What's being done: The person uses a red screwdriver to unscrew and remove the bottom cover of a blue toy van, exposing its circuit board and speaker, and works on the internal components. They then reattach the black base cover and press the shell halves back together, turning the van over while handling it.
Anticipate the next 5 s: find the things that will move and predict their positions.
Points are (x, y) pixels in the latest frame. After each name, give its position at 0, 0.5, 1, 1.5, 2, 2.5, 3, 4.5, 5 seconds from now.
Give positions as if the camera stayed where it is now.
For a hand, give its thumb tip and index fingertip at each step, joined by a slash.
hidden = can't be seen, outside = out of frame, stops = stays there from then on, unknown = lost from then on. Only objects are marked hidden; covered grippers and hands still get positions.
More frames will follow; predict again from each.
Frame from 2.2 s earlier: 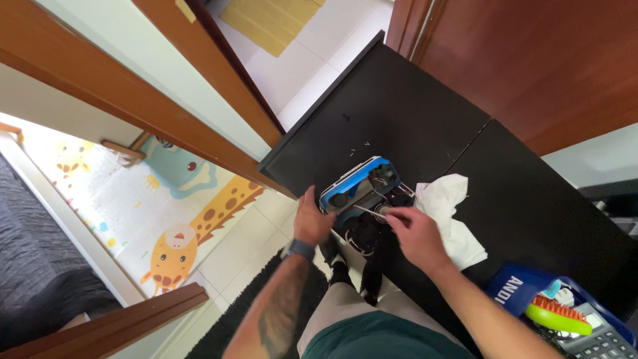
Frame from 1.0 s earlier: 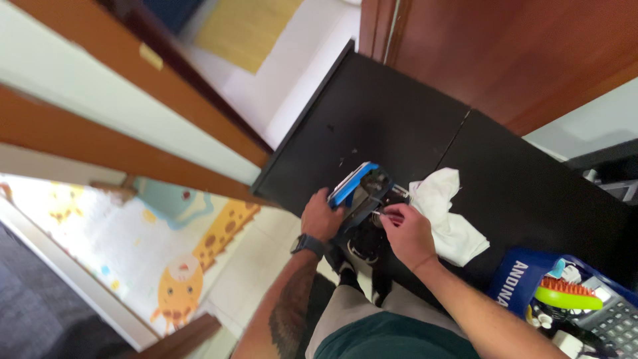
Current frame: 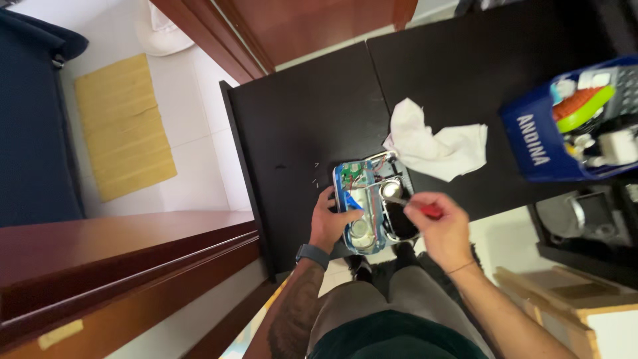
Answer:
blue toy van body shell: (358, 206) (356, 210) (359, 205) (355, 205) (352, 204) (351, 202) (362, 197) (370, 198) (367, 199)
red-handled screwdriver: (421, 207) (430, 190) (371, 201) (367, 193) (362, 202) (362, 208) (371, 202) (380, 198) (378, 195)
left hand: (368, 206)/(337, 176) (364, 208)/(337, 178) (372, 213)/(343, 179) (374, 213)/(342, 183) (369, 213)/(341, 184) (370, 211)/(340, 187) (380, 204)/(343, 181) (384, 215)/(350, 185) (381, 204)/(349, 182)
right hand: (404, 201)/(410, 190) (413, 182)/(415, 177) (349, 191)/(355, 191) (340, 185)/(335, 181) (340, 205)/(328, 185) (346, 207)/(337, 188) (354, 196)/(344, 175) (366, 195)/(358, 177) (372, 196)/(364, 183)

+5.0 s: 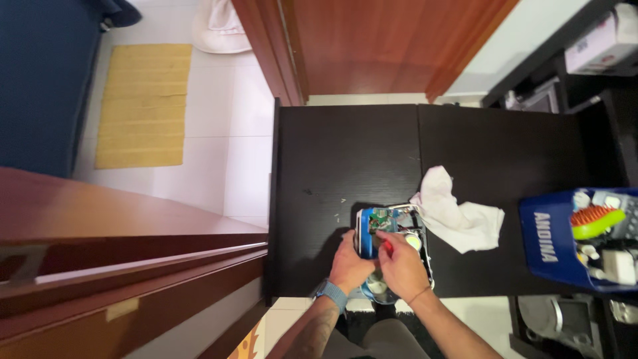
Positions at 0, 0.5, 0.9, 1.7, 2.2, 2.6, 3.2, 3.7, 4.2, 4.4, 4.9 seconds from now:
blue toy van body shell: (374, 246) (377, 261) (371, 260) (368, 254) stops
red-handled screwdriver: (387, 245) (402, 237) (391, 233) (387, 228) (386, 232) (390, 235) (408, 240) (387, 231) (388, 228) (385, 228) (390, 236)
left hand: (388, 255)/(359, 225) (382, 235)/(380, 200) (376, 231)/(373, 205) (381, 244)/(380, 223) (383, 242)/(377, 222) (388, 243)/(380, 222) (384, 239)/(363, 237) (383, 257)/(376, 233) (387, 258)/(377, 227) stops
right hand: (380, 244)/(376, 230) (390, 232)/(393, 219) (380, 227)/(378, 213) (378, 227)/(374, 213) (379, 228)/(376, 214) (382, 229)/(378, 215) (393, 237)/(397, 226) (383, 227)/(379, 216) (384, 225)/(380, 217) (383, 226)/(380, 215) (386, 232)/(381, 216)

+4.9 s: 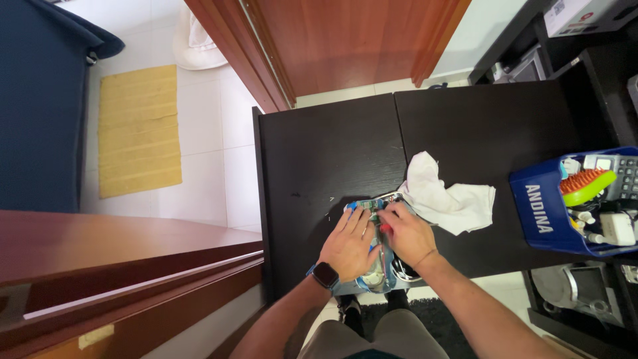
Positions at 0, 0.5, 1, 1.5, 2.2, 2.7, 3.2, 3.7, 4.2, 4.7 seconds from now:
red-handled screwdriver: (386, 227) (437, 241) (406, 252) (440, 238) (440, 235) (436, 236) (422, 243) (421, 247) (431, 240) (417, 226)
left hand: (381, 248)/(371, 220) (381, 251)/(370, 228) (387, 275)/(379, 239) (390, 267)/(380, 233) (374, 254)/(372, 241) (386, 244)/(386, 236) (388, 264)/(388, 229) (388, 262)/(390, 229) (389, 260)/(389, 229) (373, 254)/(351, 226)
right hand: (382, 223)/(375, 208) (419, 228)/(419, 221) (401, 244)/(400, 232) (444, 220)/(444, 220) (429, 226)/(442, 217) (424, 232)/(436, 225) (422, 238)/(420, 242) (422, 239)/(409, 248) (428, 240)/(422, 240) (396, 232)/(401, 224)

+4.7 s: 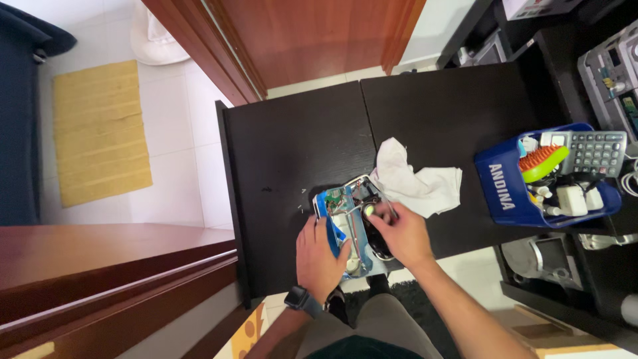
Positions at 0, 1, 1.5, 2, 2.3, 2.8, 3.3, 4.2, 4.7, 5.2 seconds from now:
blue toy van body shell: (342, 230) (343, 227) (331, 232) (327, 227) (331, 221) (342, 219) (342, 216) (349, 221) (343, 224) (330, 230)
red-handled screwdriver: (391, 211) (412, 207) (407, 221) (394, 217) (370, 195) (378, 182) (385, 171) (392, 179) (407, 196) (385, 209)
left hand: (349, 242)/(326, 216) (359, 219)/(354, 206) (347, 201)/(347, 197) (343, 205)/(339, 191) (349, 201)/(344, 187) (368, 185)/(366, 181) (365, 183)/(364, 182) (377, 192)/(374, 191) (350, 203)/(343, 192) (336, 230)/(314, 229)
right hand: (371, 219)/(376, 211) (394, 207)/(397, 220) (389, 220)/(389, 226) (379, 220)/(378, 218) (360, 199)/(358, 189) (367, 189)/(369, 182) (377, 179)/(378, 171) (368, 185)/(368, 185) (386, 197)/(384, 204) (356, 217)/(366, 214)

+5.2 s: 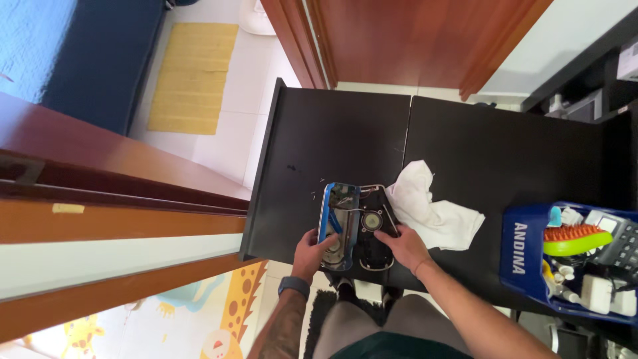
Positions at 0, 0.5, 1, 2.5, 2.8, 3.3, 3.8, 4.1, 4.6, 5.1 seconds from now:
blue toy van body shell: (338, 226) (337, 236) (341, 238) (352, 214) (337, 212) (316, 220) (315, 217) (316, 218) (315, 217) (317, 212)
black toy van base with wheels: (374, 227) (375, 232) (375, 231) (420, 184) (404, 192) (347, 221) (344, 205) (343, 210) (340, 206) (348, 201)
red-handled screwdriver: (395, 227) (398, 210) hidden hidden hidden hidden hidden hidden hidden hidden
left hand: (341, 228)/(325, 221) (343, 242)/(328, 229) (340, 230)/(330, 221) (329, 206)/(342, 176) (316, 205)/(327, 170) (304, 215)/(314, 182) (313, 209)/(315, 172) (321, 210)/(318, 176) (328, 209)/(324, 177) (335, 210)/(326, 176)
right hand: (364, 224)/(376, 226) (385, 203)/(389, 192) (378, 229)/(391, 228) (438, 195)/(419, 157) (411, 214)/(416, 160) (345, 257)/(367, 207) (341, 248)/(364, 204) (336, 249)/(359, 207) (333, 246)/(355, 205) (341, 241)/(364, 200)

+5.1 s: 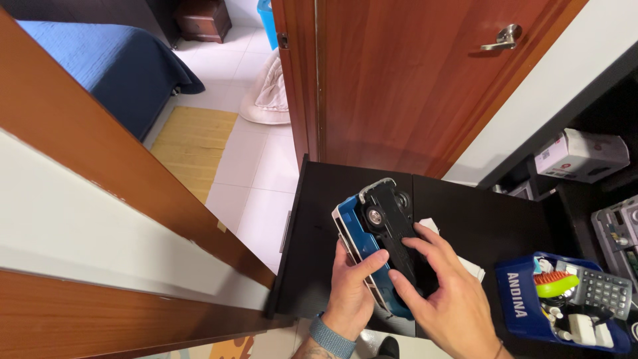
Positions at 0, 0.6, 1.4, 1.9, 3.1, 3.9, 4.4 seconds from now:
blue toy van body shell: (366, 256) (376, 248) (394, 236) (408, 240) (391, 243) (394, 238) (402, 245)
black toy van base with wheels: (399, 242) (410, 242) (432, 229) (450, 239) (439, 245) (441, 244) (447, 251)
left hand: (383, 253)/(367, 228) (381, 234)/(377, 218) (413, 226)/(392, 195) (428, 245)/(396, 203) (392, 242)/(396, 213) (413, 262)/(389, 211) (422, 275)/(388, 210)
right hand: (393, 279)/(407, 244) (399, 252)/(409, 204) (426, 235)/(430, 188) (440, 227)/(445, 184) (412, 255)/(434, 206) (428, 269)/(443, 220) (432, 265)/(452, 209)

